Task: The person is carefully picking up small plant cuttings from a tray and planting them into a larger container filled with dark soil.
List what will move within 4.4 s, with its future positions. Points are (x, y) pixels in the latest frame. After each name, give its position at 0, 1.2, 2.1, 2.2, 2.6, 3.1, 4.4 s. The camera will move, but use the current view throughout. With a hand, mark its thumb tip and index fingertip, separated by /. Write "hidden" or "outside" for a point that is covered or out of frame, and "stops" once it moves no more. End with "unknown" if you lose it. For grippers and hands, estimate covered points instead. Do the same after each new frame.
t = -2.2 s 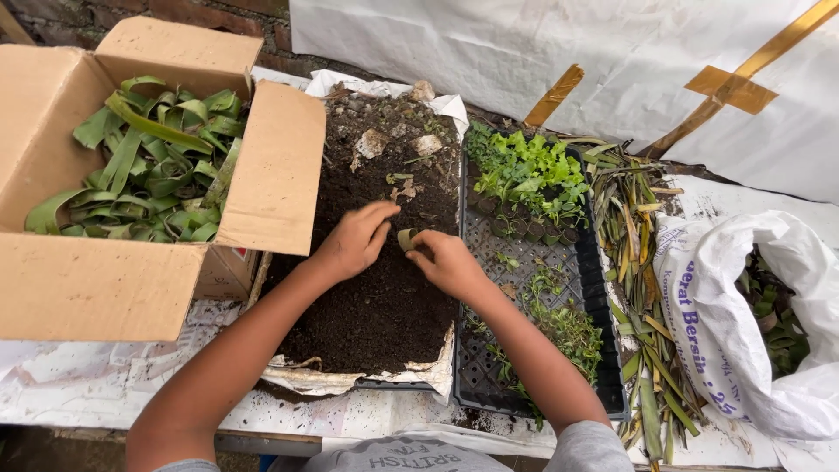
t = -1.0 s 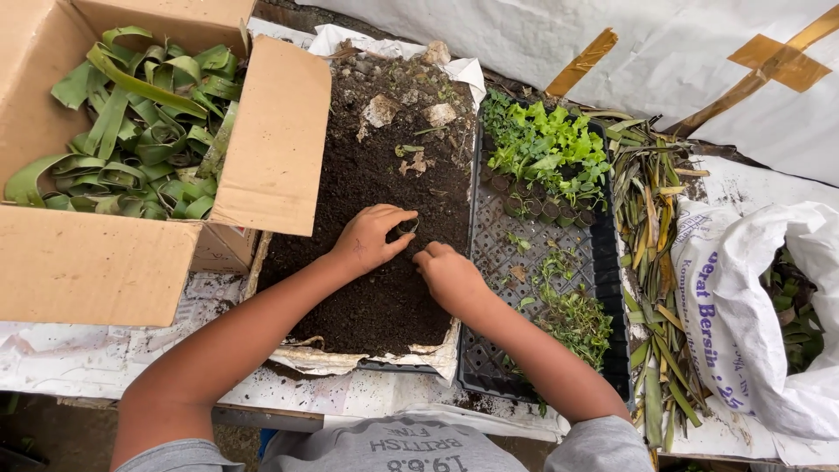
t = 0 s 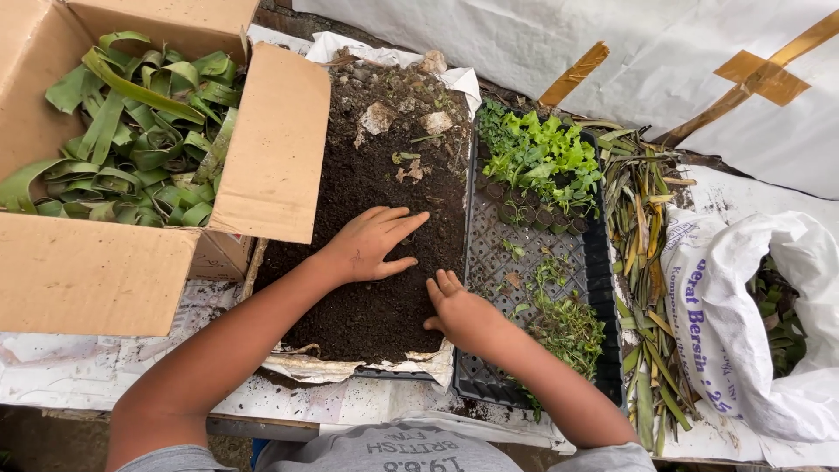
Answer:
left hand: (413, 259)/(427, 213) (399, 246)/(403, 189) (398, 246)/(407, 194) (398, 246)/(407, 194) (404, 244)/(428, 214) (403, 243)/(424, 215) (401, 244)/(419, 225)
right hand: (425, 326)/(429, 282) (418, 247)/(411, 207) (417, 237)/(408, 232) (421, 237)/(412, 230) (469, 235)/(464, 229) (501, 350)/(509, 324) (531, 311)/(537, 308)

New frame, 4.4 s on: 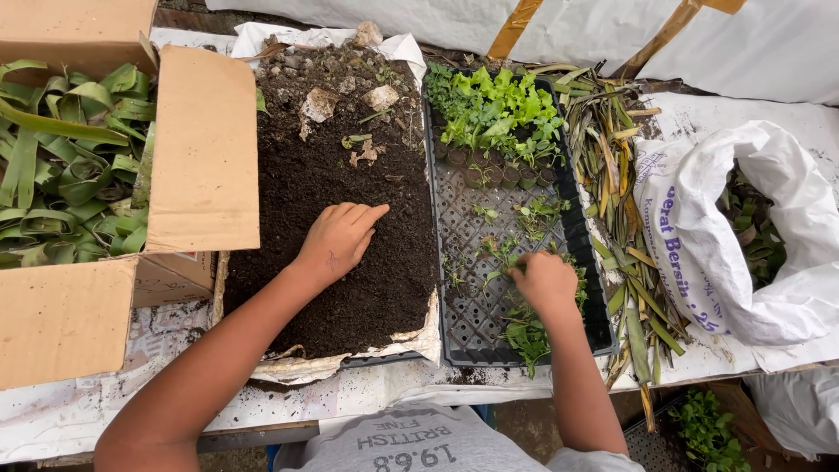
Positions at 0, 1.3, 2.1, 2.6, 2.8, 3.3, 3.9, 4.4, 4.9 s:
small green plant cutting: (505, 262) (514, 258) (409, 205) (399, 202) (392, 211) (385, 215) (376, 193) stops
left hand: (369, 231)/(382, 209) (366, 233)/(382, 206) (374, 232)/(379, 201) (366, 234)/(367, 189) (369, 225)/(372, 194) (365, 209)/(368, 206) (354, 206)/(357, 202) (354, 208)/(358, 203) (359, 214)/(359, 204)
right hand: (513, 273)/(519, 269) (522, 248)/(520, 242) (398, 209)/(398, 200) (381, 193)/(379, 188) (374, 202)/(373, 198) (380, 212)/(369, 209) (385, 213)/(382, 206) (390, 219)/(378, 205) (397, 233)/(393, 223)

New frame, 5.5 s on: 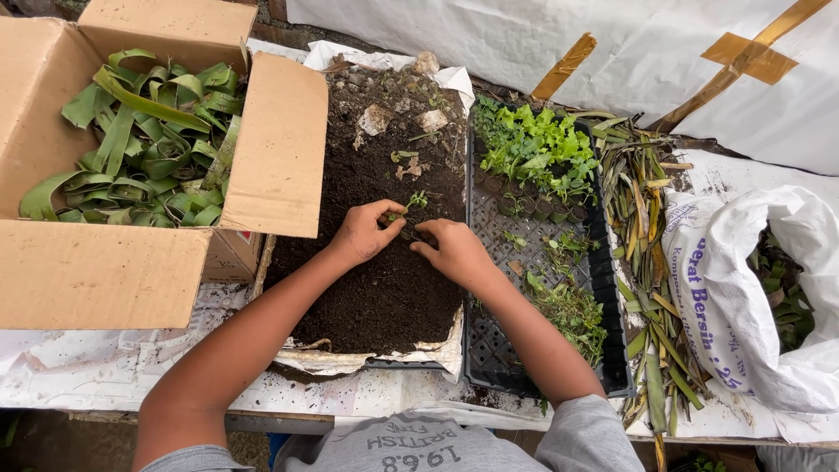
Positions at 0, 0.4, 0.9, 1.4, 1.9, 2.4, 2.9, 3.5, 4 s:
small rolled green leaf pot: (408, 231) (407, 229) (407, 231) (407, 231) (394, 224) stops
right hand: (418, 241)/(417, 224) (423, 220)/(420, 211) (421, 238)/(410, 228) (421, 229)/(412, 224) (416, 292)/(413, 279) (425, 229)/(414, 203) (407, 304)/(398, 280) (420, 222)/(416, 209) (420, 235)/(414, 206)

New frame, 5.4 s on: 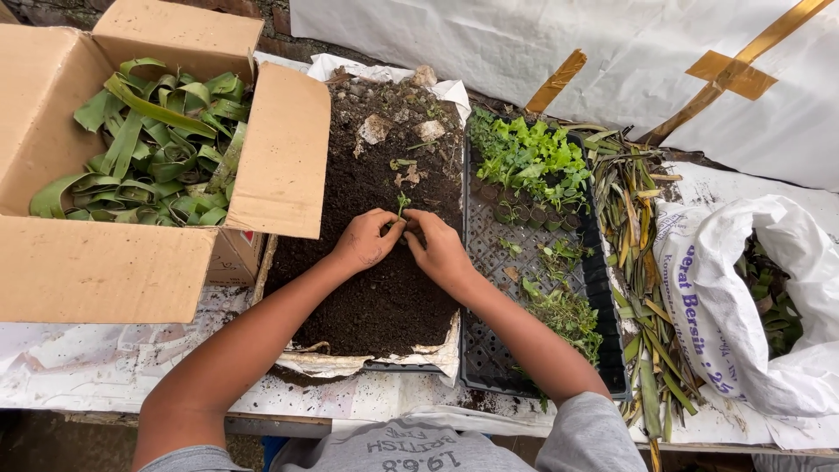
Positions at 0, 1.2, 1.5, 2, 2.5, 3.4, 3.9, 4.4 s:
small green plant cutting: (402, 202) (420, 226) (415, 211) (418, 213) (415, 206) (404, 207) (413, 198) (421, 235)
left hand: (401, 220)/(401, 226) (409, 243)/(407, 226) (405, 236)/(406, 226) (411, 239)/(407, 227) (400, 229)/(401, 203) (380, 222)/(389, 204) (414, 223)/(410, 219) (410, 218)/(400, 198)
right hand: (411, 232)/(407, 212) (422, 260)/(419, 254) (426, 238)/(424, 229) (423, 228)/(419, 219) (423, 228)/(417, 218) (402, 250)/(411, 196) (405, 240)/(425, 190) (380, 285)/(376, 255)

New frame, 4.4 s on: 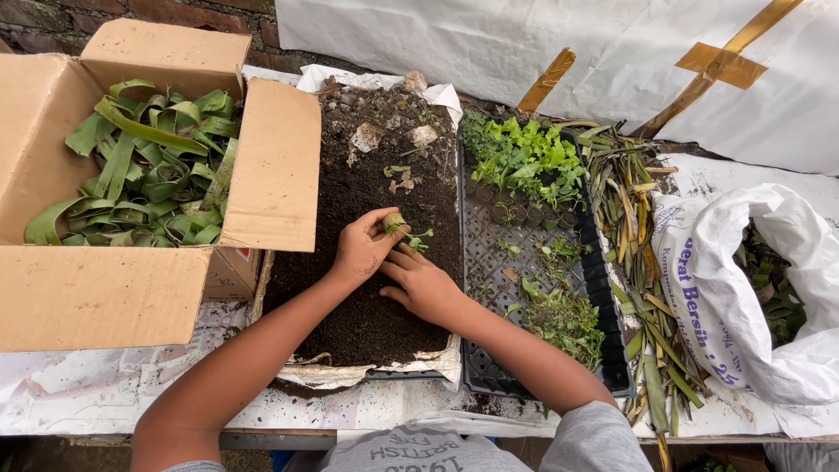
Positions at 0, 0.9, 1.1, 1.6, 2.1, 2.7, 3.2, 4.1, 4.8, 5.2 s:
small rolled green leaf pot: (393, 226) (400, 230) (401, 231) (401, 233) (393, 238) (405, 234) (409, 233) (491, 193) (487, 202) (485, 207)
small green plant cutting: (418, 240) (408, 203) (407, 205) (402, 211) (406, 240) (409, 237) (413, 231) (493, 184) (491, 189) (489, 191)
left hand: (406, 224)/(396, 204) (398, 220)/(405, 218) (398, 217)/(406, 219) (406, 228)/(405, 221) (405, 235)/(398, 224) (410, 237)/(410, 230) (406, 234)/(402, 217) (423, 264)/(421, 244) (410, 247)/(411, 244) (392, 289)/(390, 258)
right hand: (379, 292)/(374, 262) (417, 226)/(409, 216) (422, 221)/(407, 208) (427, 235)/(412, 222) (400, 252)/(399, 215) (401, 247)/(403, 228) (404, 244)/(405, 226) (462, 194)/(482, 189) (478, 205)/(493, 202) (414, 291)/(427, 249)

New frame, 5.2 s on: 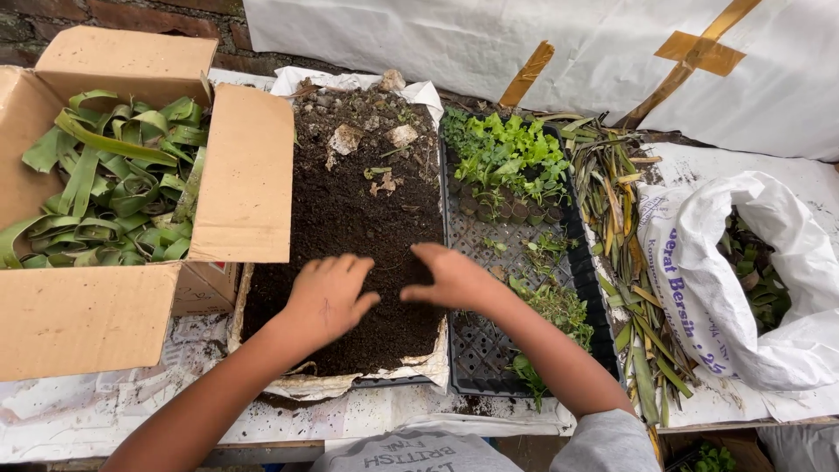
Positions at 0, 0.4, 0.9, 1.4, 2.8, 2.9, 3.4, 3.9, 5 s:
small rolled green leaf pot: hidden hidden hidden hidden (366, 237) (373, 241) (373, 247) (367, 254) (366, 250)
left hand: (374, 297)/(371, 265) (235, 269)/(258, 233) (160, 207)/(151, 155) (172, 201)/(183, 162) (356, 243)/(366, 231) (364, 245)/(371, 230) (362, 264)/(384, 226) (372, 260)/(381, 238) (368, 265)/(367, 220)
right hand: (398, 296)/(410, 252) (385, 313)/(401, 260) (379, 311)/(397, 267) (368, 324)/(394, 265) (389, 299)/(383, 282) (392, 291)/(385, 275) (382, 273)/(396, 233) (360, 282)/(391, 258) (392, 240)/(389, 230)

